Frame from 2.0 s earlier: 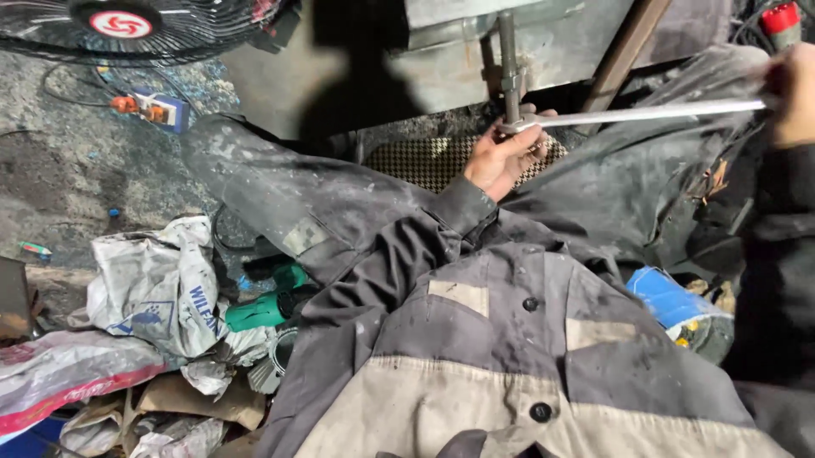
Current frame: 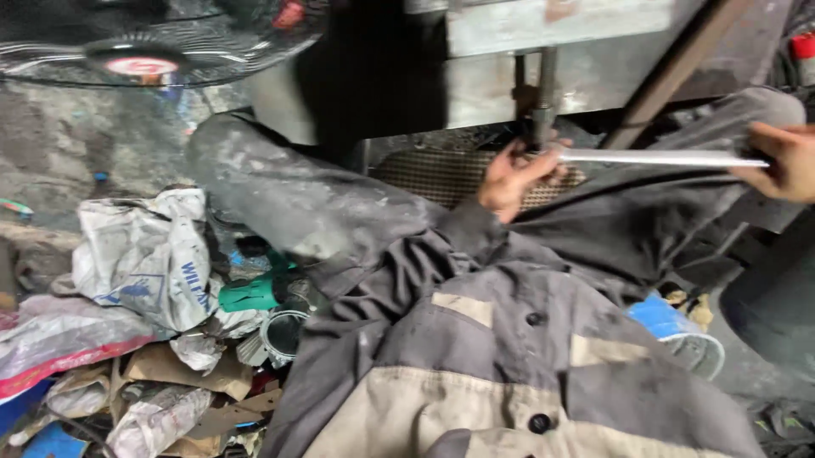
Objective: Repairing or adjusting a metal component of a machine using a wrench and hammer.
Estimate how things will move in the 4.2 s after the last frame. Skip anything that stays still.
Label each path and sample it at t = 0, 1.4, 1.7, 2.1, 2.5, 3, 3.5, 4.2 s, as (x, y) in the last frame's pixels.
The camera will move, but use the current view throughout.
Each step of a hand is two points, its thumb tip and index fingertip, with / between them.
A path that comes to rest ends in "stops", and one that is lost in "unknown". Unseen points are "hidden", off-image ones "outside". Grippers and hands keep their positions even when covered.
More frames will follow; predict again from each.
long silver combination wrench: (662, 158) (659, 180) (664, 146) (697, 182) (645, 209) (662, 194) (671, 182) (668, 165)
left hand: (553, 155)/(563, 144) (551, 167)/(559, 152) (559, 164)/(571, 143) (571, 167)/(593, 142) (570, 156)/(593, 147) (569, 144)/(584, 143) (564, 148)/(578, 144) (546, 159)/(561, 150)

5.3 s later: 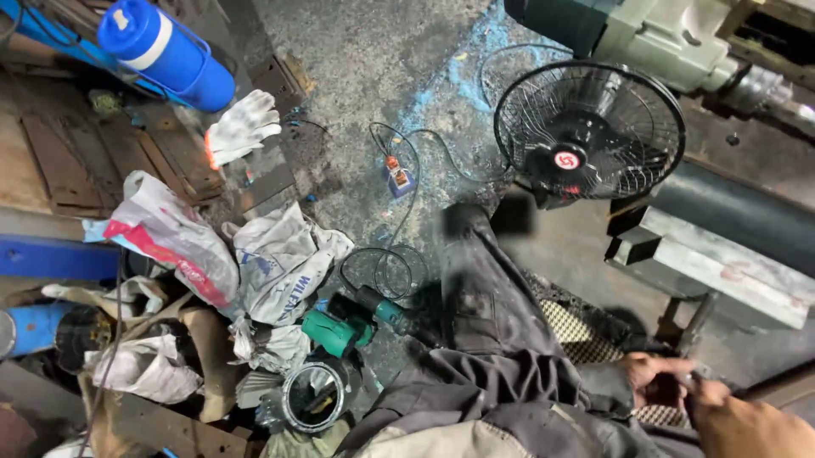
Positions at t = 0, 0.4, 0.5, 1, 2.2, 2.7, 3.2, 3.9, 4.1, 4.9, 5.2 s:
long silver combination wrench: (697, 384) (739, 422) (749, 445) outside outside outside outside outside outside (761, 438) (776, 454)
long threaded steel bolt: (694, 328) (721, 317) (731, 323) (741, 362) (762, 369) (704, 342) (701, 346) (700, 349) (694, 356) (694, 352) (706, 355)
left hand: (624, 282)/(632, 286) (718, 356)/(723, 366) (735, 374)/(736, 385) (743, 410)/(735, 431) (735, 402)/(721, 404) (694, 387)/(689, 400) (688, 391)/(683, 403) (681, 378)/(677, 388) (677, 375)/(674, 387) (689, 391)/(671, 378) (685, 396)/(670, 378)

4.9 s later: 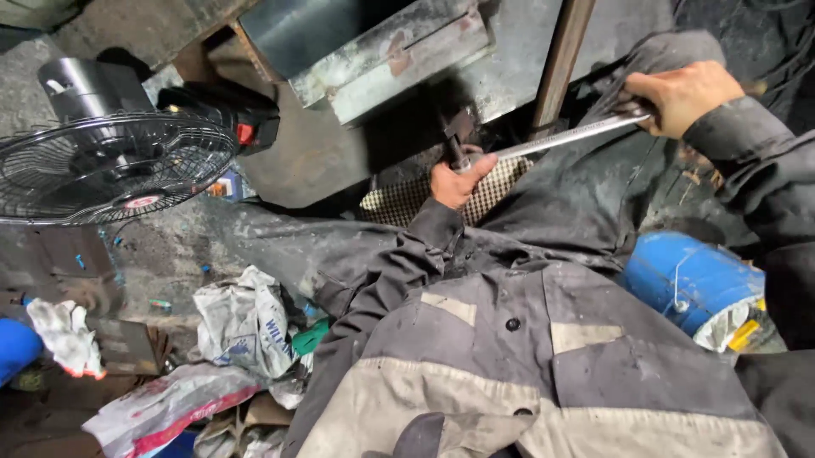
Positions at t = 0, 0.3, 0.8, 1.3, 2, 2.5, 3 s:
long silver combination wrench: (560, 137) (571, 143) (660, 55) (556, 31) outside (490, 20) (490, 20)
left hand: (493, 159)/(484, 155) (490, 169)/(481, 158) (470, 214)/(470, 204) (453, 226)/(456, 215) (448, 224)/(450, 209) (321, 235)/(331, 229) outside/(4, 150)
right hand: (650, 120)/(640, 95) (650, 144)/(656, 118) (668, 140)/(672, 139) (564, 117)/(567, 113) (542, 77)/(563, 48) (578, 46)/(567, 43) outside

